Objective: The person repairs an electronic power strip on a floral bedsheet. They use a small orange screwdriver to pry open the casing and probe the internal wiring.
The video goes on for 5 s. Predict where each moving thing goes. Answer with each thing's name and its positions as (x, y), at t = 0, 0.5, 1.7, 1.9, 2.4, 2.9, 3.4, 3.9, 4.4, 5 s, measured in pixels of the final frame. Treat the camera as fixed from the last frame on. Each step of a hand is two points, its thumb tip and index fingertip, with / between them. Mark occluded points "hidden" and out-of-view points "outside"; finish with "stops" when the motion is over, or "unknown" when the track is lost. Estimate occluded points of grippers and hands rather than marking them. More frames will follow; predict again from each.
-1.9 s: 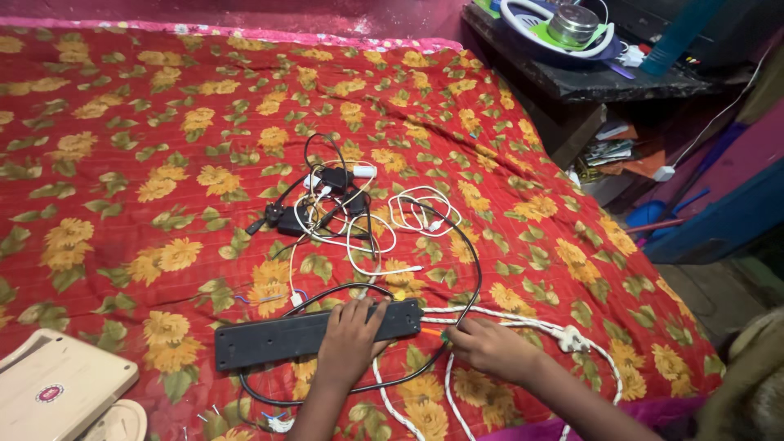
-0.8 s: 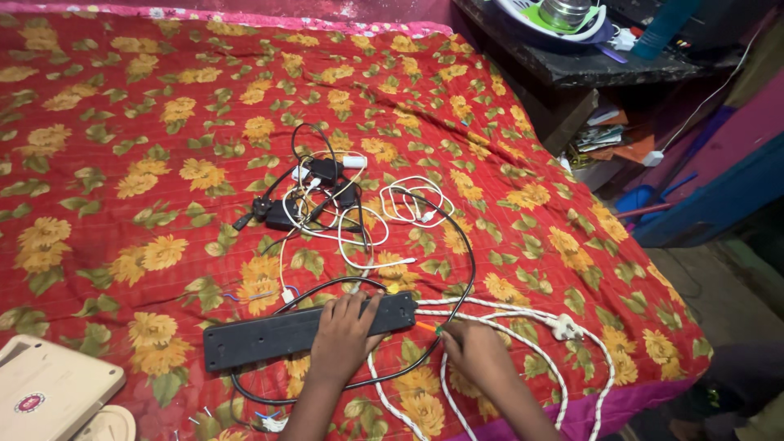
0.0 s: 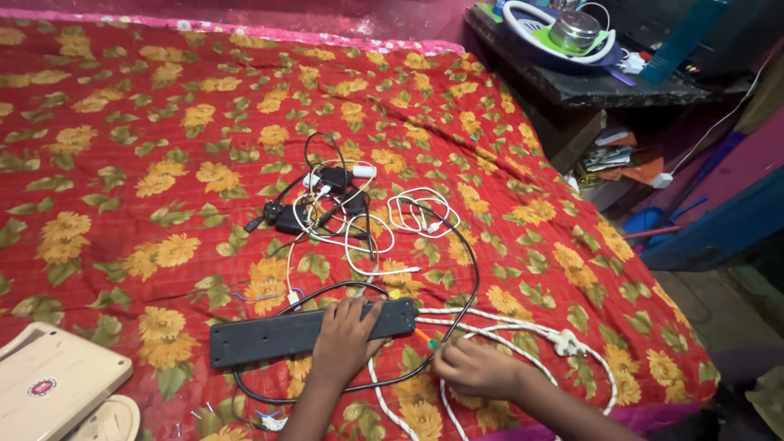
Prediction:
small orange screwdriver with green handle: (431, 343) (435, 351) (423, 326) (417, 325) (427, 352) (430, 347) (429, 344) (423, 337) (429, 332) (434, 353)
right hand: (456, 375)/(440, 356) (442, 352)/(439, 361) (443, 343)/(435, 319) (430, 345)/(419, 327) (428, 366)/(431, 348) (433, 353)/(436, 342) (433, 349)/(438, 353) (435, 353)/(433, 346) (449, 360)/(434, 338) (438, 360)/(439, 348)

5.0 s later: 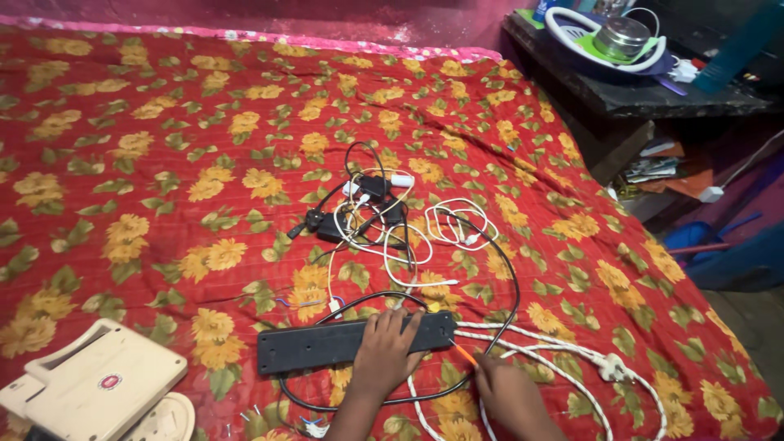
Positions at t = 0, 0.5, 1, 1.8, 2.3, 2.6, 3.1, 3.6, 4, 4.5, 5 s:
small orange screwdriver with green handle: (472, 360) (478, 348) (467, 336) (466, 354) (472, 356) (468, 356) (465, 330) (470, 353) (465, 350) (460, 346) (456, 348)
right hand: (477, 367)/(477, 355) (480, 347)/(488, 364) (483, 346)/(475, 332) (475, 375)/(466, 350) (479, 362)/(476, 350) (474, 359)/(471, 352) (480, 345)/(482, 353) (474, 357)/(472, 347) (472, 353)/(468, 348) (468, 355)/(468, 359) (461, 361)/(457, 345)

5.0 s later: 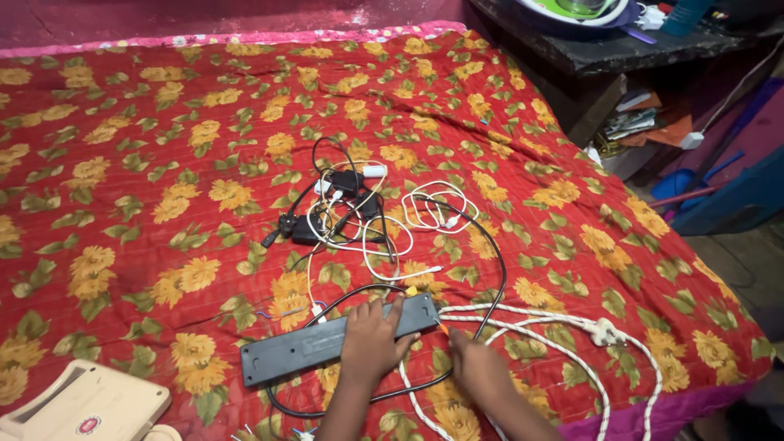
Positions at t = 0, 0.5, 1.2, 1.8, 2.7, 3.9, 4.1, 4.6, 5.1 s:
small orange screwdriver with green handle: (448, 334) (453, 340) (449, 321) (442, 302) (437, 298) (446, 301) stops
left hand: (416, 339)/(399, 295) (415, 341)/(401, 298) (413, 341)/(402, 296) (443, 326)/(448, 313) (441, 310)/(443, 296) (445, 313)/(455, 298) (447, 310)/(452, 293) (452, 315)/(460, 287) (452, 315)/(455, 291)
right hand: (455, 347)/(450, 331) (457, 349)/(455, 339) (467, 336)/(464, 336) (460, 315)/(452, 291) (449, 308)/(444, 276) (458, 305)/(454, 273) (455, 303)/(455, 280) (460, 297)/(464, 274) (456, 296)/(465, 268)

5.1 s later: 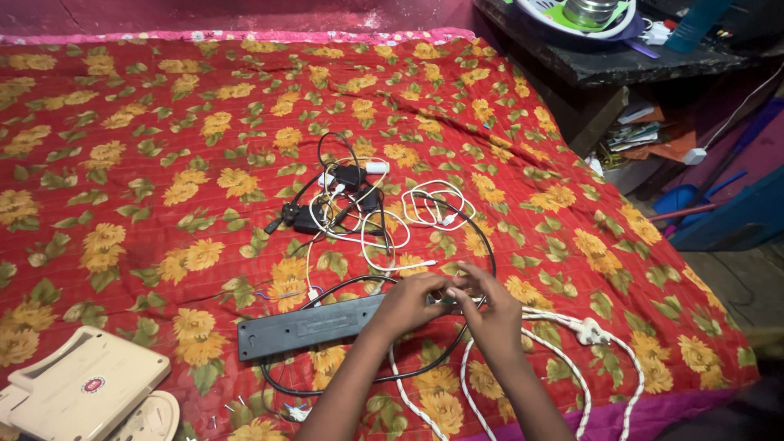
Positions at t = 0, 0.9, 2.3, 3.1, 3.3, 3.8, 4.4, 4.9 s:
small orange screwdriver with green handle: (445, 296) (437, 298) (444, 298) (469, 326) (473, 326) (461, 327) (454, 326) (453, 326)
left hand: (448, 310)/(453, 287) (447, 303)/(446, 281) (439, 310)/(441, 291) (421, 328)/(421, 304) stops
right hand: (452, 291)/(462, 263) (446, 293)/(450, 280) (451, 292)/(459, 286) (488, 335)/(487, 326) (489, 335)/(492, 326) (471, 334)/(478, 323) (460, 339)/(465, 326) (460, 341)/(465, 326)

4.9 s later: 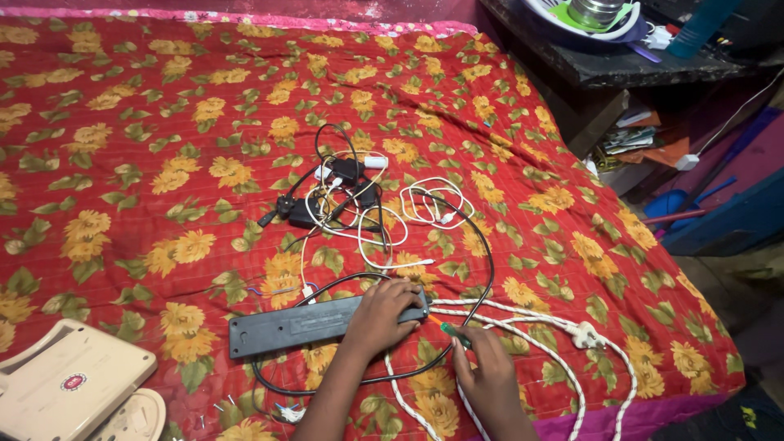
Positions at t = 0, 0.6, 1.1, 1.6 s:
small orange screwdriver with green handle: (448, 328) (432, 340) (435, 340) (457, 338)
right hand: (456, 343)/(461, 329) (431, 362)/(433, 351) (435, 370)/(439, 353) (459, 353)/(461, 333)

